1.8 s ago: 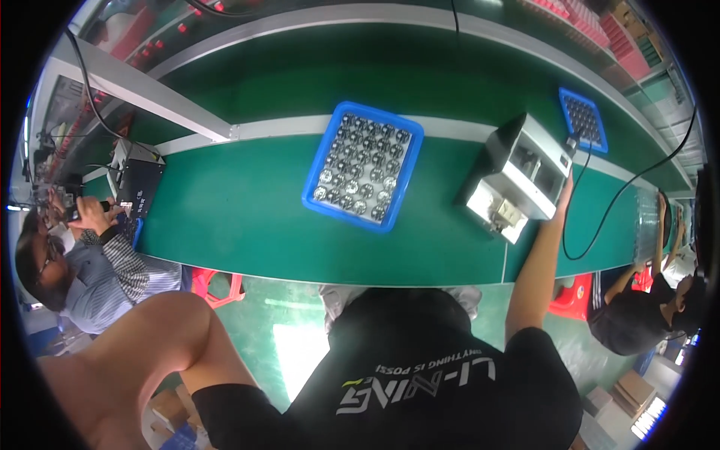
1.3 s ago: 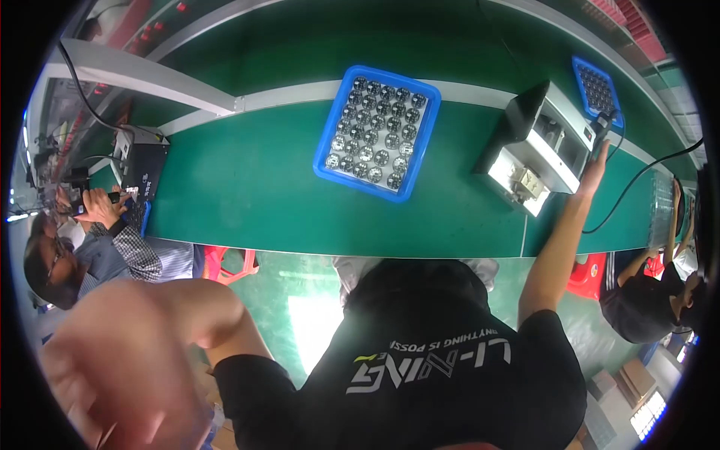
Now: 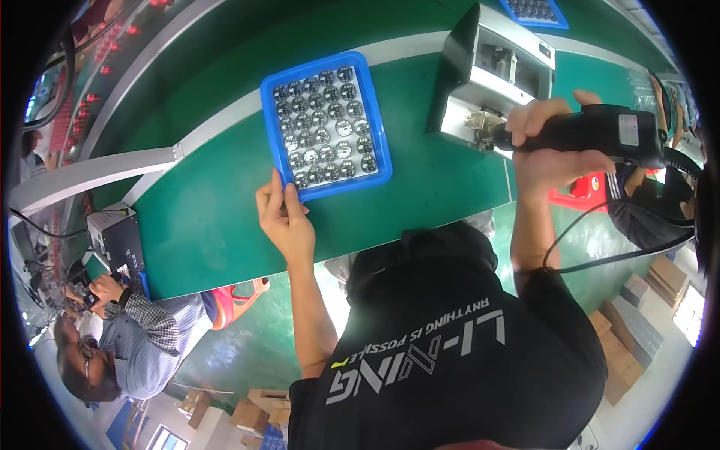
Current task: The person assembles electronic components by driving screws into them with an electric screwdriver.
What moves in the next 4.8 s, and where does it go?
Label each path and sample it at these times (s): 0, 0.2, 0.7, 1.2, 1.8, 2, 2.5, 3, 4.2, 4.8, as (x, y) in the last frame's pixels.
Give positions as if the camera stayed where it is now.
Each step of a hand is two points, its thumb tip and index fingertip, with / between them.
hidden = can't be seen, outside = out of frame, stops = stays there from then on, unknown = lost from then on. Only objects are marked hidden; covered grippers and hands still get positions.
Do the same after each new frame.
black electric screwdriver: (585, 132) (582, 120) (586, 125) (599, 132) (600, 146) (592, 133) (574, 136) (556, 133) (538, 189) (560, 247)
blue tray of round components: (325, 126) (328, 126) (330, 128) (342, 130) stops
black twist tie: hidden hidden outside outside (417, 38) (419, 50) hidden hidden hidden hidden
left hand: (288, 187)/(279, 169) (293, 188)/(283, 170) (297, 191)/(285, 175) (299, 165)/(292, 151) (372, 12)/(356, 18) (399, 69)/(379, 73) unknown
right hand: (618, 179)/(569, 82) (618, 164)/(561, 72) (628, 166)/(576, 78) (644, 160)/(597, 88) (626, 153)/(594, 114) (619, 136)/(586, 105) (605, 126)/(561, 106) (590, 120)/(536, 114) (583, 188)/(502, 214) (559, 302)/(529, 246)

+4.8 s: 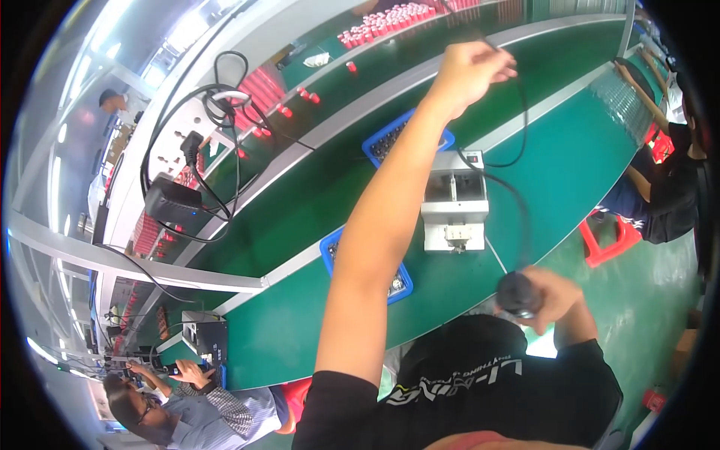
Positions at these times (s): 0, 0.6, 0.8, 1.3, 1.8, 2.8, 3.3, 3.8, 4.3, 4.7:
black electric screwdriver: (519, 295) (590, 201) (563, 199) (489, 224) (450, 255) (444, 261) (447, 264) (438, 266) (434, 267) (435, 253)
left hand: (504, 57)/(509, 59) (402, 87)/(399, 79) (343, 193)/(338, 178) (343, 293)/(339, 281) (355, 298)/(344, 287) (415, 301)/(408, 294) (410, 303)/(405, 296) (408, 305)/(404, 298) (415, 308)/(406, 297) (422, 294)/(410, 288)
right hand: (531, 337)/(495, 305) (625, 195)/(585, 165) (600, 195)/(552, 165) (542, 227)/(468, 189) (496, 280)/(429, 221) (480, 265)/(428, 230) (484, 267)/(430, 231) (476, 273)/(420, 235) (475, 274)/(416, 235) (479, 273)/(412, 228)

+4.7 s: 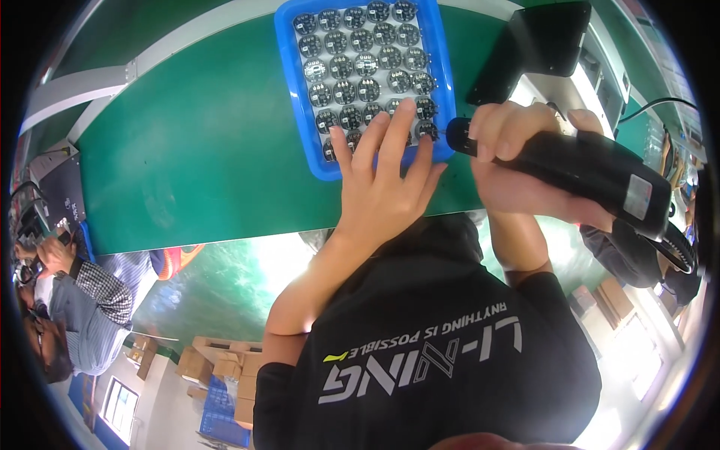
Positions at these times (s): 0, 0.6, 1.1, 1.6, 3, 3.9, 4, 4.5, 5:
black electric screwdriver: (568, 166) (552, 132) (469, 89) (669, 212) (563, 164) (557, 147) (560, 150) (633, 194) (615, 236)
left hand: (434, 164)/(422, 147) (432, 160)/(422, 140) (431, 159)/(427, 141) (419, 154)/(423, 136) (421, 157)/(419, 144) (418, 154)/(419, 143) (418, 153)/(420, 143) (425, 193)/(435, 187) outside
right hand: (597, 250)/(585, 109) (568, 193)/(502, 78) (455, 141)/(427, 57) (674, 267)/(672, 155) (594, 234)/(555, 106) (566, 209)/(514, 83) (565, 210)/(512, 77) (661, 252)/(643, 131) (637, 282)/(631, 185)

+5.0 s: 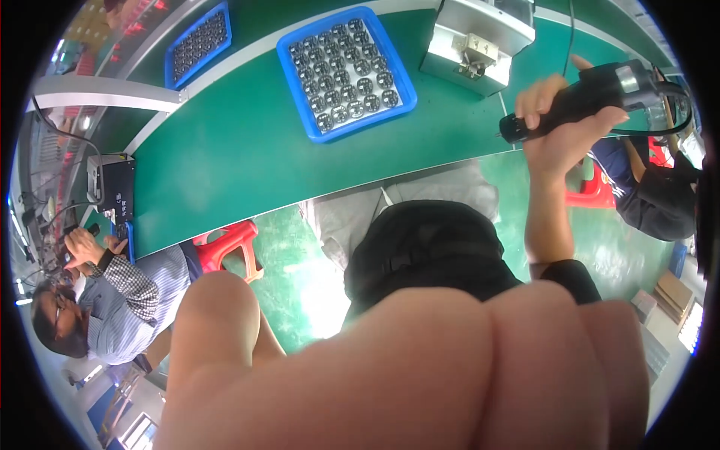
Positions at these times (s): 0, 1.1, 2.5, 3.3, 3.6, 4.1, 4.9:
black electric screwdriver: (579, 99) (501, 72) (516, 85) (551, 58) (547, 48) (511, 34) (464, 55)
left hand: (320, 396)/(303, 425) (375, 123)/(367, 83) (388, 73)/(394, 65) (377, 129)/(371, 103) (382, 137)/(378, 110) (367, 130)/(366, 102) (379, 134)/(377, 112)
right hand: (631, 124)/(563, 52) (582, 130)/(506, 6) (608, 158)/(546, 33) (630, 145)/(552, 9) (630, 132)/outside (610, 75)/outside (552, 88)/outside

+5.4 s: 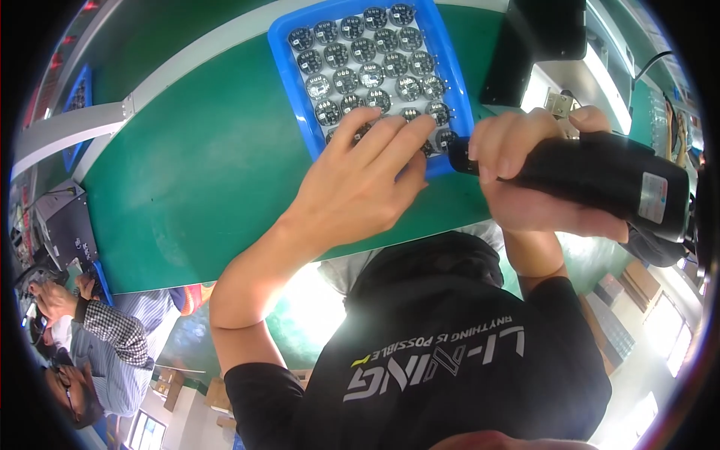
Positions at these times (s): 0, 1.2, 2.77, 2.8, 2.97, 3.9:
black electric screwdriver: (574, 171) (668, 199) (568, 124) (567, 123) (558, 110) (665, 196)
left hand: (413, 186)/(410, 161) (413, 183)/(421, 159) (420, 182)/(415, 159) (420, 183)/(415, 159) (418, 181)/(414, 157) (416, 178)/(423, 153)

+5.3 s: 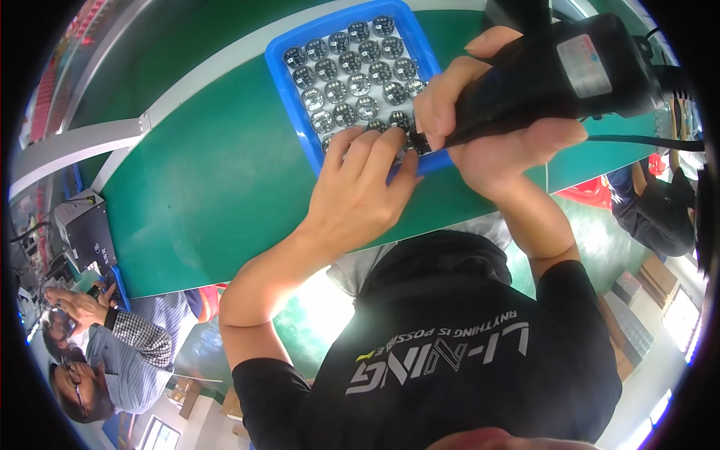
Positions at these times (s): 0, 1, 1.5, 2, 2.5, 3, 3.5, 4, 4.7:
black electric screwdriver: (534, 88) (494, 59) (622, 150) (639, 172) (635, 169) (652, 166) (660, 124) (573, 145) (571, 116)
left hand: (409, 180)/(409, 153) (412, 177)/(407, 151) (400, 164)/(401, 153) (399, 148)/(395, 150) (402, 150)/(399, 151) (587, 19)/(595, 17) (363, 47)/(361, 34) (369, 190)/(371, 168) (399, 169)/(385, 164)
right hand: (606, 174)/(475, 39) (507, 128)/(411, 43) (667, 230)/(657, 97) (654, 235)/(638, 122) (653, 210)/(629, 130) (672, 235)/(661, 113) (694, 194)/(633, 67) (632, 247)/(572, 58) (627, 160)/(578, 61)

